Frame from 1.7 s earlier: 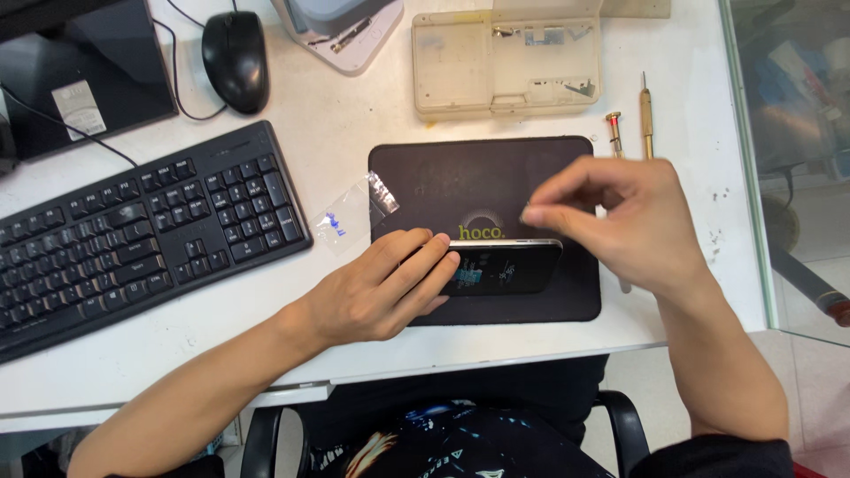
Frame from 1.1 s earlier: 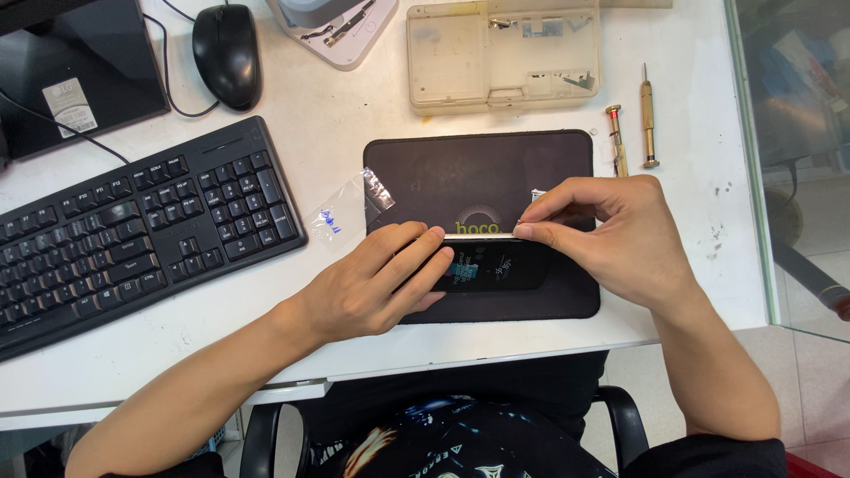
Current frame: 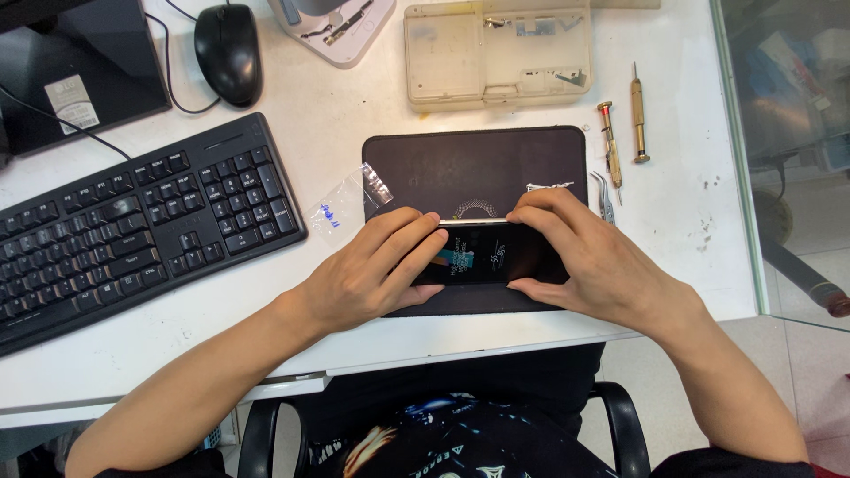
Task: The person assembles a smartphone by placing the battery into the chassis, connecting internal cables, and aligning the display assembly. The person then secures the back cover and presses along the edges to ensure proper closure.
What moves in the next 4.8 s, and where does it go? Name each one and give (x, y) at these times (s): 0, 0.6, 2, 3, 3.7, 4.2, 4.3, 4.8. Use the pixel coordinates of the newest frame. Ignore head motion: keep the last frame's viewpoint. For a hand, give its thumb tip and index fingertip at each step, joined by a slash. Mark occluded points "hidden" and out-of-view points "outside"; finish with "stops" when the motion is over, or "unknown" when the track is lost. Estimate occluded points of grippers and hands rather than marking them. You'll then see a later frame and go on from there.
black smartphone: (481, 252) (464, 255) (462, 270) stops
small key with ejector pin: (547, 187) (547, 187) (547, 201) (644, 103) (636, 104) stops
small clear zip bag with blue writing: (347, 206) (347, 206) (347, 206) (373, 196) (359, 223) (370, 235) (344, 195) (344, 195)
left hand: (437, 290)/(443, 234) (435, 298)/(438, 211) (410, 317)/(414, 205) (377, 208)/(359, 163) (347, 190)/(335, 187) (348, 227)/(384, 196) (356, 225)/(401, 203) (298, 243)/(395, 159)
right hand: (518, 292)/(515, 218) (509, 298)/(509, 212) (552, 215)/(546, 186) (660, 103)/(670, 101) (654, 84)/(661, 73) (638, 106)/(596, 90) (612, 132)/(567, 106) (509, 248)/(433, 143)

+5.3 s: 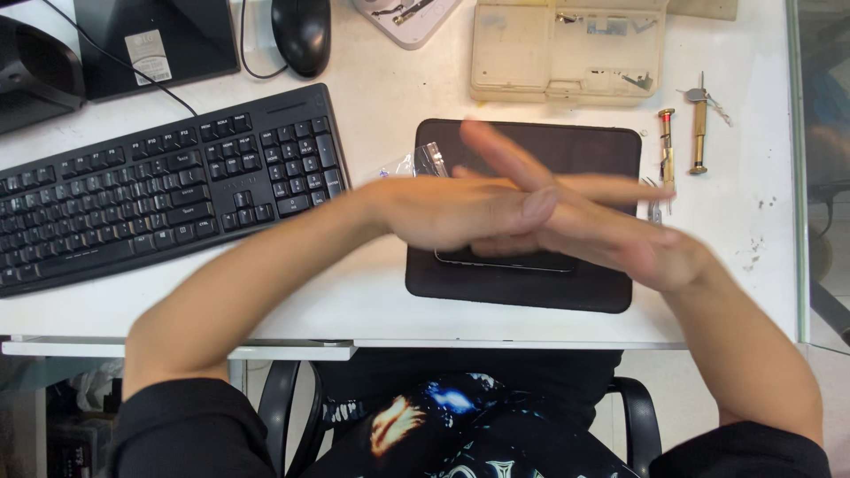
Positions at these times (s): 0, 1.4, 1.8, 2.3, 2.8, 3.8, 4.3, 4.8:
black smartphone: (505, 259) (505, 259) (504, 208) (491, 212) (500, 207) (499, 218) (504, 219) (512, 219)
left hand: (529, 253)/(627, 202) (462, 261)/(485, 176) (455, 265)/(479, 187) (452, 271)/(480, 187) (456, 267)/(478, 177) (462, 280)/(491, 200) (469, 279)/(478, 195) (470, 281)/(482, 193)
right hand: (626, 318)/(491, 182) (548, 208)/(523, 154) (536, 271)/(514, 184) (534, 276)/(529, 199) (540, 270)/(531, 200) (530, 283)/(518, 200) (532, 288)/(522, 208) (538, 275)/(521, 204)

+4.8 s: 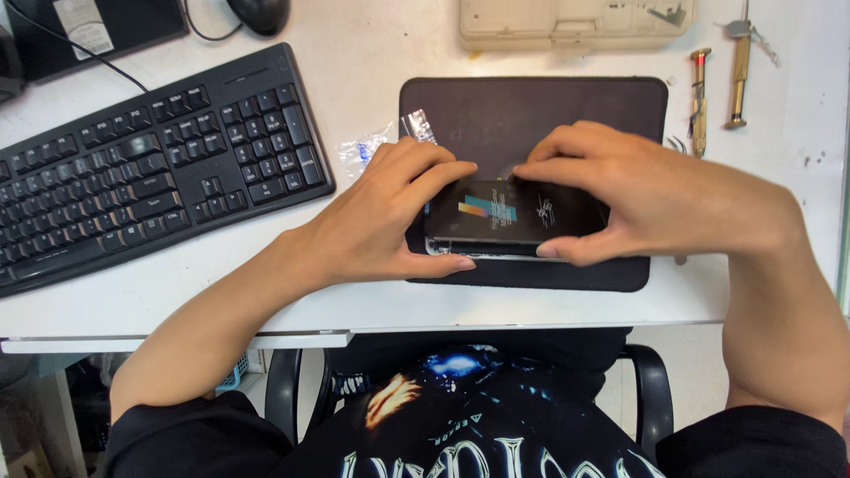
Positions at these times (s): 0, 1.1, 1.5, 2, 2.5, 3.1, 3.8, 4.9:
left hand: (464, 272)/(471, 169) (496, 308)/(511, 262) (523, 284)/(505, 218) (527, 273)/(509, 220) (527, 268)/(509, 220) (459, 276)/(469, 207) (451, 276)/(454, 173) (454, 221)/(450, 157)
right hand: (542, 259)/(520, 173) (542, 223)/(521, 175) (538, 222)/(520, 176) (537, 226)/(519, 178) (537, 223)/(519, 174) (534, 223)/(518, 170) (535, 268)/(511, 166) (514, 231)/(515, 216)

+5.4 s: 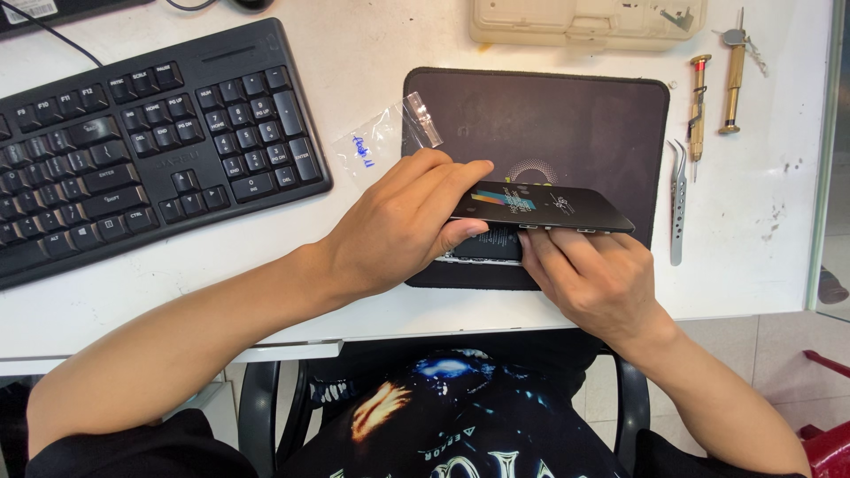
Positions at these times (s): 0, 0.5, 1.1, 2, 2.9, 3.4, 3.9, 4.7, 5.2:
black smartphone: (525, 219) (527, 220) (529, 220) (521, 222) (521, 226) (516, 238) (519, 226) (530, 227) (528, 228)
left hand: (489, 235)/(486, 167) (488, 238)/(484, 171) (484, 242)/(481, 173) (481, 250)/(478, 176) (475, 264)/(483, 178) (462, 274)/(493, 189) (463, 271)/(499, 169) (462, 270)/(509, 160) (464, 272)/(511, 143)
right hand: (526, 236)/(538, 226) (531, 234)/(536, 231) (534, 236)/(538, 229) (537, 236)/(539, 226) (546, 262)/(543, 252) (546, 295)/(583, 213) (535, 270)/(546, 181) (546, 264)/(561, 171) (571, 230)/(564, 177)

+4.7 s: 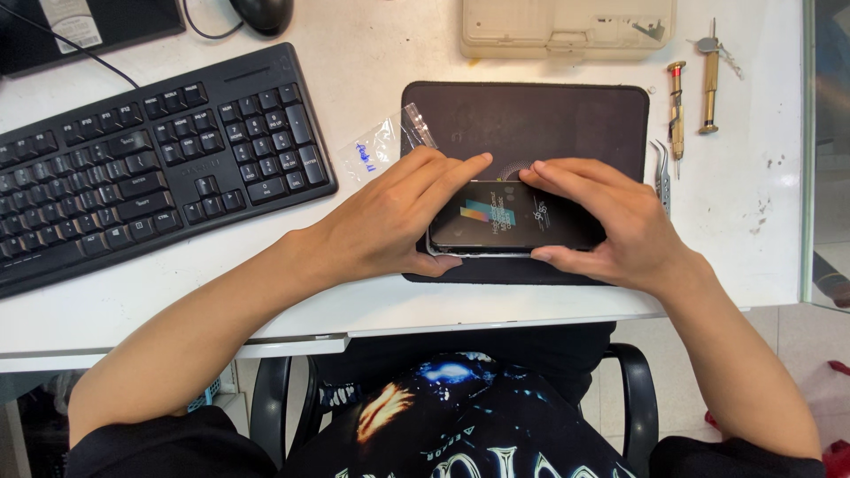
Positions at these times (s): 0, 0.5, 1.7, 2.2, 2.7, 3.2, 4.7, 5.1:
left hand: (453, 265)/(487, 158) (455, 267)/(488, 143) (451, 270)/(518, 211) (455, 273)/(512, 210) stops
right hand: (530, 256)/(536, 168) (548, 220)/(540, 175) (562, 252)/(551, 241) (523, 229)/(523, 216) (524, 227)/(524, 217) (528, 231)/(522, 219) (542, 231)/(520, 213) (531, 231)/(522, 219)

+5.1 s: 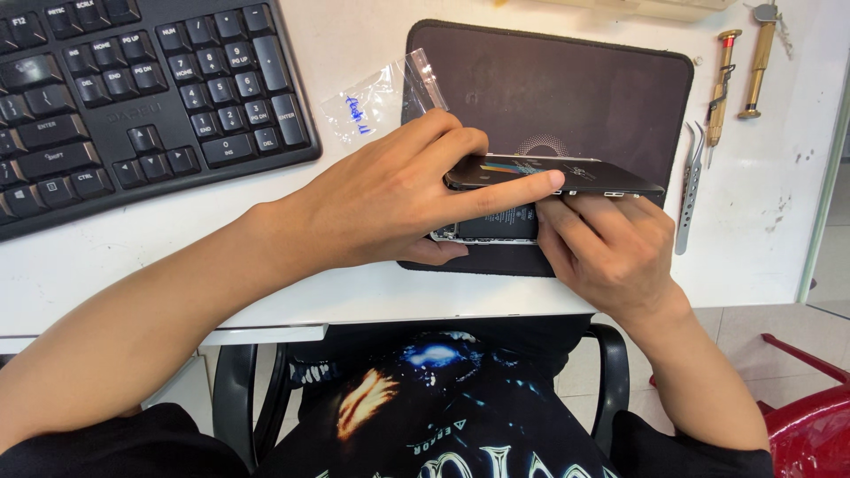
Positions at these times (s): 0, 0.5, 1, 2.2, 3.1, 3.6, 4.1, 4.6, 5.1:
left hand: (454, 255)/(551, 193) (452, 256)/(546, 192) (454, 251)/(554, 195) (469, 249)/(522, 151) (460, 255)/(516, 144) (456, 257)/(524, 129) stops
right hand: (548, 212)/(543, 199) (546, 208)/(540, 193) (595, 219)/(590, 214) (584, 234)/(596, 161) (556, 256)/(586, 175) (554, 258)/(594, 172) (563, 258)/(637, 164) (602, 243)/(665, 167) (600, 240)/(647, 173)

